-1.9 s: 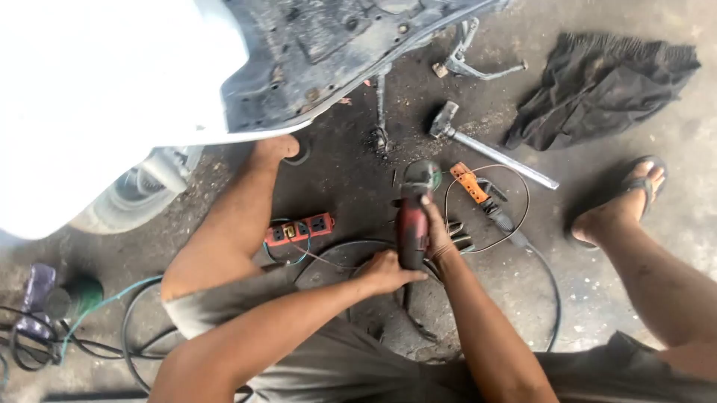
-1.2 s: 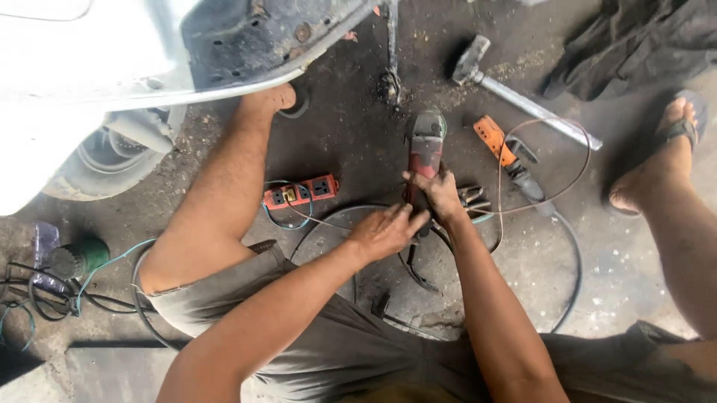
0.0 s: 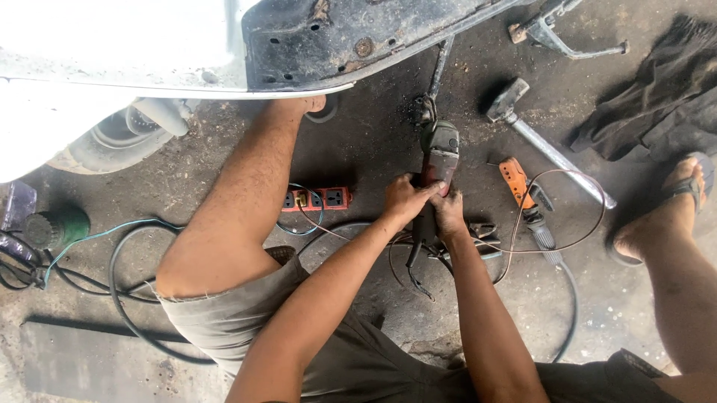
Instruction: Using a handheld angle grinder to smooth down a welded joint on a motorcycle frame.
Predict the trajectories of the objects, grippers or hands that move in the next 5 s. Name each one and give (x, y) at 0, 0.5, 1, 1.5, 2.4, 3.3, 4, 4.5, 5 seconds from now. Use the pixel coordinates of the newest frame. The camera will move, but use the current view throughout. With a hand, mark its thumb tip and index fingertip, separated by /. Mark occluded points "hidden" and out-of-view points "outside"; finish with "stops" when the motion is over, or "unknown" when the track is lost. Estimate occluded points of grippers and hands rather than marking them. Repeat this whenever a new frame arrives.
red and black angle grinder: (437, 175) (437, 172) (437, 173) (437, 176) (446, 167) (457, 157) (454, 171) (447, 170) (443, 189)
left hand: (440, 185)/(418, 180) (437, 180)/(416, 177) (441, 182)/(418, 179) (435, 185)/(410, 179) (451, 174)/(421, 171) (469, 159)/(432, 162) (467, 174)/(431, 174) (459, 174)/(424, 173) (453, 193)/(425, 198)
right hand: (416, 186)/(422, 193) (416, 186)/(421, 189) (418, 185)/(423, 192) (414, 184)/(421, 193) (426, 178)/(427, 187) (444, 164)/(445, 174) (440, 180)/(438, 188) (436, 179)/(433, 187) (424, 204)/(433, 205)

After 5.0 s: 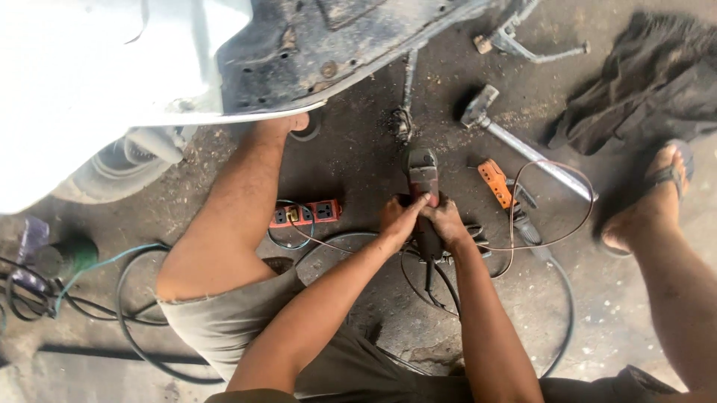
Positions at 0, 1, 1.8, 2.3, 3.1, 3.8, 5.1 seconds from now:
red and black angle grinder: (423, 194) (408, 174) (418, 175) (423, 177) (425, 176) (435, 175) (422, 172)
left hand: (431, 196)/(409, 203) (416, 182)/(417, 187) (420, 186)/(428, 187) (430, 186)/(437, 187) (430, 183)/(434, 179) (438, 181)/(443, 176) (423, 178)/(431, 175)
right hand: (405, 209)/(417, 210) (406, 213)/(417, 185) (421, 213)/(440, 179) (436, 207)/(444, 196) (434, 202)/(448, 193) (441, 196)/(453, 181) (438, 201)/(451, 187)

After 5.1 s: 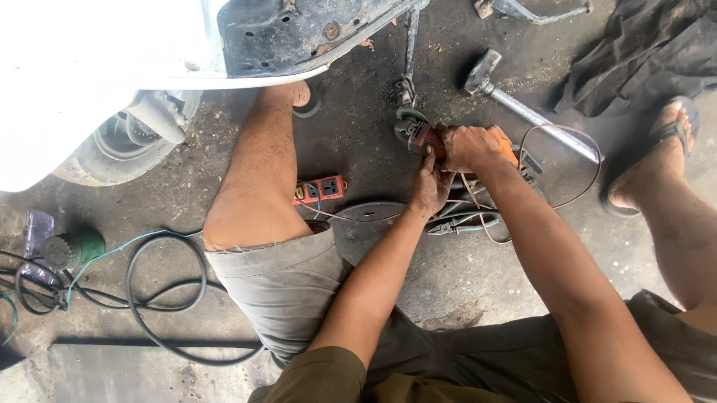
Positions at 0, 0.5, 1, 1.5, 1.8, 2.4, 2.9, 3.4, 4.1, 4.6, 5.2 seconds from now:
red and black angle grinder: (428, 139) (437, 140) (442, 143) (445, 138) (448, 140) (430, 138) (440, 141) (441, 144) (439, 140) (447, 142) (424, 143)
left hand: (429, 144)/(437, 141) (440, 148)/(447, 143) (442, 150)/(450, 147) (448, 145)/(455, 141) (453, 148)/(458, 142) (437, 141)/(431, 146) (447, 148)/(441, 154) (460, 146)/(451, 157) (457, 145)/(440, 157) (461, 148)/(443, 160) (436, 146)/(432, 149)
right hand: (445, 167)/(458, 153) (451, 163)/(463, 151) (455, 163)/(467, 151) (459, 162)/(470, 150) (464, 166)/(473, 153) (447, 172)/(455, 162) (451, 165)/(459, 158) (452, 180)/(461, 158) (454, 178)/(460, 157) (448, 166)/(463, 156) (445, 168)/(451, 161)

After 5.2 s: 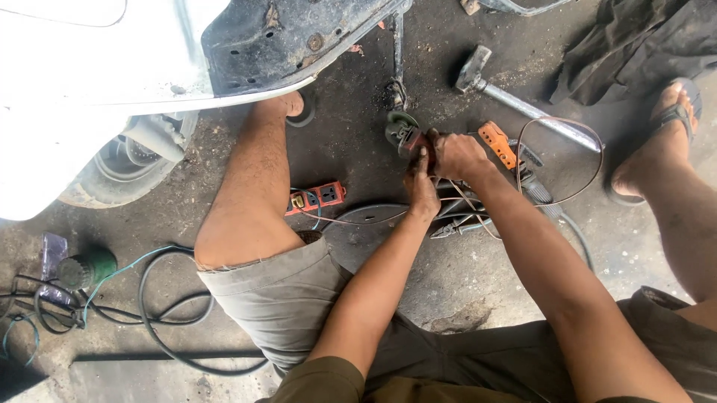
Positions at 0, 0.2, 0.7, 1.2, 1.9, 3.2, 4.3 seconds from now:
red and black angle grinder: (416, 143) (419, 138) (425, 144) (440, 138) (403, 142) (379, 132) (374, 136)
left hand: (427, 146)/(424, 149) (425, 143)/(428, 146) (434, 150)/(446, 151) (449, 138)/(445, 143) (414, 145)/(409, 148) (363, 133)/(367, 143) (348, 138)/(360, 146)
right hand: (439, 167)/(445, 160) (440, 161)/(444, 150) (459, 155)/(459, 148) (446, 165)/(456, 136) (415, 185)/(412, 164) (380, 151)/(393, 146) (393, 160)/(407, 159)

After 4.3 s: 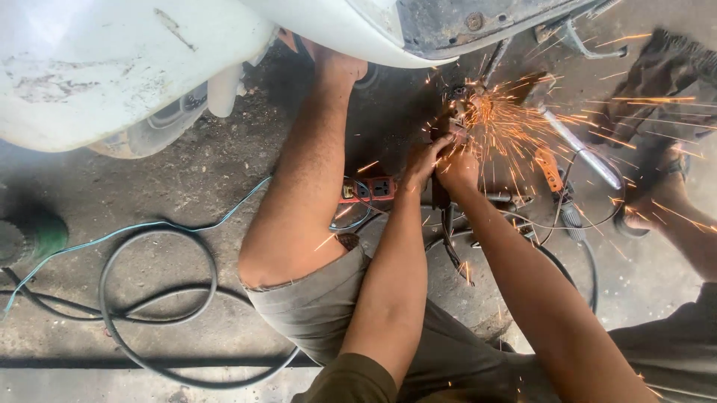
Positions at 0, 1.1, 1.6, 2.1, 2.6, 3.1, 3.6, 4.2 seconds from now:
red and black angle grinder: (447, 137) (446, 139) (454, 132) (455, 135) (460, 141) (465, 160) (447, 141) (458, 149)
left hand: (460, 133)/(447, 144) (455, 133)/(442, 143) (462, 126)/(451, 139) (458, 145)/(457, 152) (468, 151)/(457, 164) (476, 164)/(460, 172) (462, 139)/(446, 151) (475, 149)/(450, 157)
right hand: (444, 164)/(453, 166) (432, 163)/(455, 156) (440, 154)/(471, 145) (447, 157)/(464, 158) (454, 161)/(471, 166) (458, 174)/(474, 176) (437, 158)/(451, 154) (446, 168)/(461, 163)

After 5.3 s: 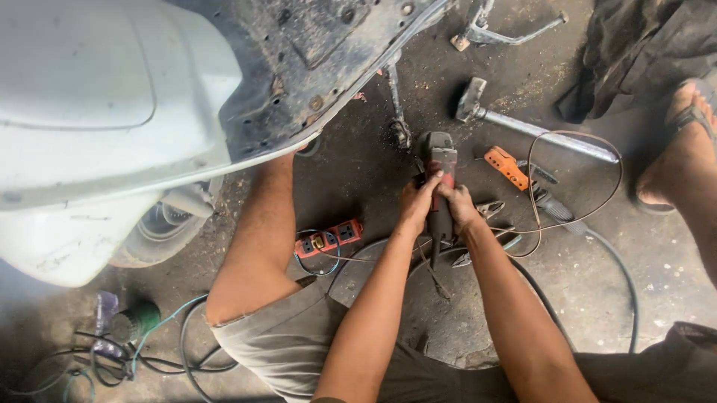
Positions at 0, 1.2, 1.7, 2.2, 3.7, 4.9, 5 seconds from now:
red and black angle grinder: (440, 178) (438, 171) (440, 178) (438, 164) (432, 125) (436, 155) (438, 157)
left hand: (447, 170)/(432, 179) (476, 156)/(439, 178) (478, 169)/(440, 190) (463, 154)/(433, 178) (432, 111)/(438, 131) (454, 145)/(435, 167) (455, 149)/(434, 172)
right hand: (432, 188)/(433, 189) (425, 173)/(418, 180) (424, 184)/(419, 191) (429, 172)/(430, 181) (426, 138)/(431, 126) (429, 167)/(425, 170) (429, 169)/(424, 172)

